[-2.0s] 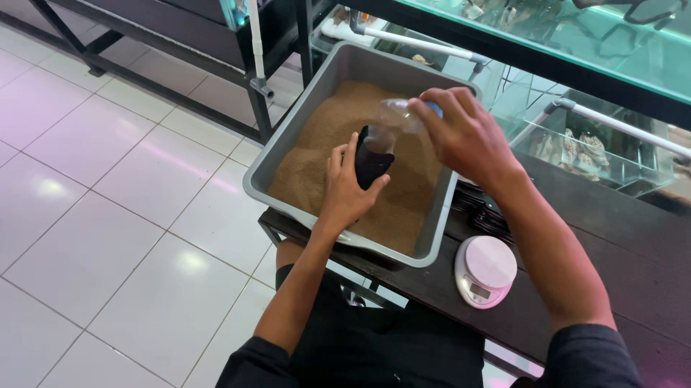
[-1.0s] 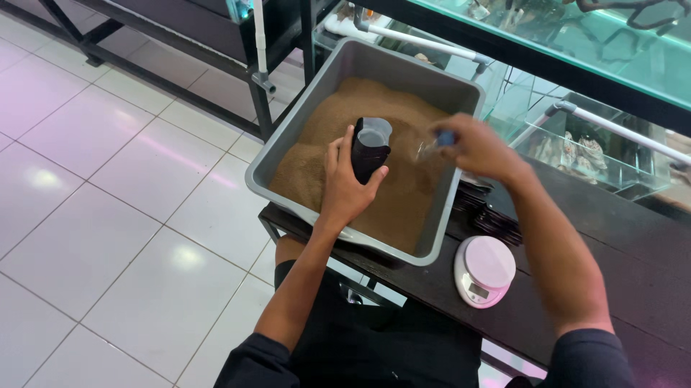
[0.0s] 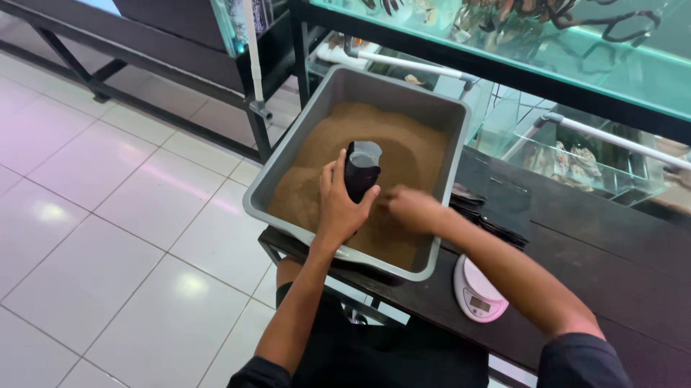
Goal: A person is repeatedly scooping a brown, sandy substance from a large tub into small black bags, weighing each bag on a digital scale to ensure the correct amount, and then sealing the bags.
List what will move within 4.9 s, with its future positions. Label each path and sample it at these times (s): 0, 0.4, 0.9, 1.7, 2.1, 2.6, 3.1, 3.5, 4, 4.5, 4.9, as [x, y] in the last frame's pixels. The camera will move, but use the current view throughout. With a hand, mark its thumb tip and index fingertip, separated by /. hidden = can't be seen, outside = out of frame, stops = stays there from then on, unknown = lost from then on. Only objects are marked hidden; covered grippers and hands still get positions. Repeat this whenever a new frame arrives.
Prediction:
black stand-up pouch: [362, 172] [359, 171] [364, 172] [359, 172] [374, 169] [494, 195] [580, 259] [608, 315] [604, 333] [597, 334] [596, 335]
clear plastic bottle scoop with blue cap: [381, 203] [391, 200] [412, 125] [376, 233] stops
left hand: [380, 193]/[344, 152] [379, 192]/[342, 152] [380, 196]/[347, 156] [377, 193]/[343, 154] [388, 188]/[356, 150] [494, 224]/[472, 179] [573, 276]/[570, 232] [601, 310]/[613, 286] [589, 325]/[584, 299] [588, 328]/[589, 305] [579, 311]/[586, 309]
right hand: [393, 218]/[390, 217] [402, 221]/[396, 206] [430, 148]/[426, 117] [375, 231]/[384, 207] [380, 202]/[390, 200] [514, 216]/[503, 214] [603, 283]/[584, 279] [624, 338]/[606, 330] [616, 365]/[621, 341] [577, 341]/[591, 339] [600, 357]/[603, 354]

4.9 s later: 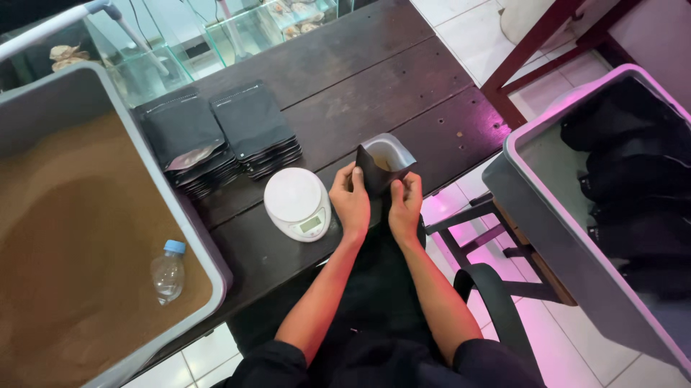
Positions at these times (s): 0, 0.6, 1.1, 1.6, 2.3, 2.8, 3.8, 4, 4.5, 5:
black stand-up pouch: [381, 168] [295, 174] [282, 186] [282, 186] [282, 186] [282, 186] [282, 186] [282, 186] [285, 178] [280, 168]
left hand: [356, 165]/[360, 157] [271, 191]/[268, 180] [249, 212]/[245, 197] [234, 224]/[235, 210] [238, 224]/[238, 211] [239, 224]/[239, 211] [245, 221]/[239, 208] [252, 216]/[244, 205] [266, 192]/[266, 190] [258, 196]/[256, 193]
right hand: [397, 177]/[397, 174] [318, 172]/[319, 175] [320, 176]/[307, 170] [325, 177]/[316, 172] [323, 180]/[317, 173] [323, 180]/[318, 173] [318, 184]/[314, 170] [316, 184]/[312, 171] [304, 190]/[307, 188] [309, 185]/[309, 185]

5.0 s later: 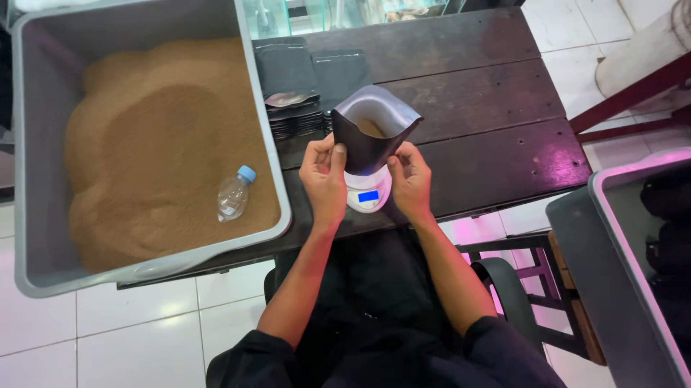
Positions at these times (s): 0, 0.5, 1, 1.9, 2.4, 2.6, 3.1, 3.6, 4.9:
black stand-up pouch: [371, 131] [313, 146] [283, 156] [287, 148] [338, 130] [363, 138] [363, 147] [363, 147] [349, 141]
left hand: [342, 151]/[340, 148] [318, 176]/[311, 171] [308, 186]/[288, 165] [308, 187]/[284, 167] [343, 162]/[313, 133] [359, 157]/[339, 123] [327, 156]/[316, 126] [308, 159]/[307, 140] [326, 156]/[327, 159]
right hand: [389, 157]/[388, 158] [348, 201]/[375, 150] [329, 193]/[343, 140] [330, 185]/[345, 142] [339, 184]/[357, 144] [348, 176]/[366, 142] [386, 146]/[386, 127] [397, 150]/[392, 139] [380, 165]/[380, 164]

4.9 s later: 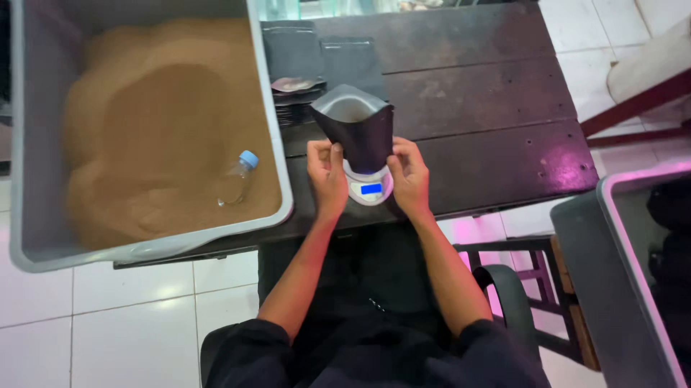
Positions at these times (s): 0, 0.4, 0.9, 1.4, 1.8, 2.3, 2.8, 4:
black stand-up pouch: [358, 129] [319, 138] [289, 152] [290, 154] [298, 138] [374, 131] [373, 135] [372, 141]
left hand: [335, 144]/[336, 147] [324, 167]/[316, 158] [326, 177]/[300, 150] [324, 178]/[297, 152] [313, 174]/[291, 147] [342, 143]/[350, 119] [340, 148]/[338, 115] [324, 149]/[322, 132]
right hand: [389, 156]/[389, 155] [350, 189]/[392, 136] [334, 186]/[347, 128] [333, 186]/[344, 129] [333, 183]/[362, 141] [354, 172]/[380, 123] [379, 164]/[388, 119] [390, 146]/[392, 132]

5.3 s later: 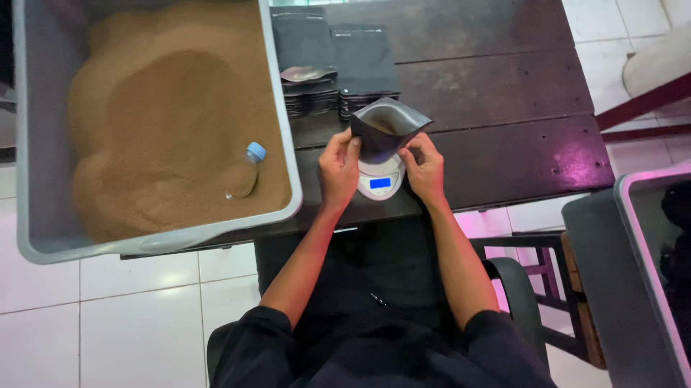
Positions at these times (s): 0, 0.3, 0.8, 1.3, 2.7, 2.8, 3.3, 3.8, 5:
black stand-up pouch: [384, 131] [378, 127] [336, 131] [314, 139] [391, 126] stops
left hand: [360, 139]/[363, 132] [354, 138]/[359, 136] [340, 164]/[323, 144] [337, 167]/[318, 149] [362, 133]/[376, 107] [368, 136]/[377, 110] [317, 139]/[323, 119] [334, 139]/[344, 124] [374, 141]/[366, 124]
right hand: [396, 145]/[400, 147] [400, 157]/[405, 140] [369, 181]/[407, 135] [355, 178]/[371, 120] [363, 163]/[388, 123] [365, 163]/[390, 123] [417, 146]/[416, 131] [423, 151]/[417, 141] [414, 149]/[414, 134]

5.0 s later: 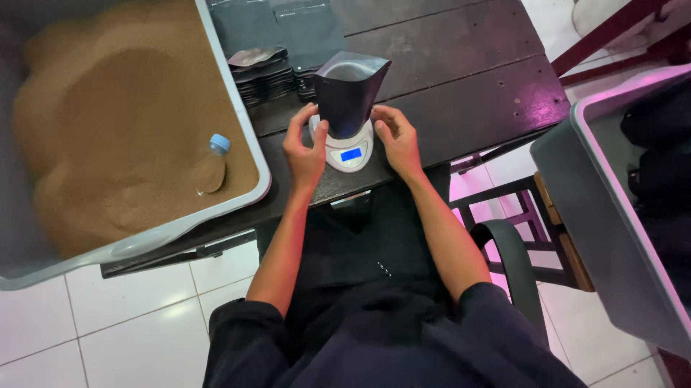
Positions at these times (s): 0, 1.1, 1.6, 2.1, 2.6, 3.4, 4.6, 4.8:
black stand-up pouch: [349, 96] [438, 120] [443, 112] [444, 111] [447, 115] stops
left hand: [329, 114]/[318, 98] [420, 112]/[418, 103] [441, 135]/[439, 102] [451, 115]/[445, 109] [459, 114]/[455, 104] [447, 109]/[449, 109] [464, 112]/[465, 102] [457, 113]/[460, 106]
right hand: [373, 118]/[370, 102] [457, 120]/[460, 123] [423, 132]/[443, 108] [433, 120]/[445, 118] [445, 110]/[451, 105] [457, 116]/[459, 118] [449, 112]/[457, 117] [450, 119]/[456, 119]

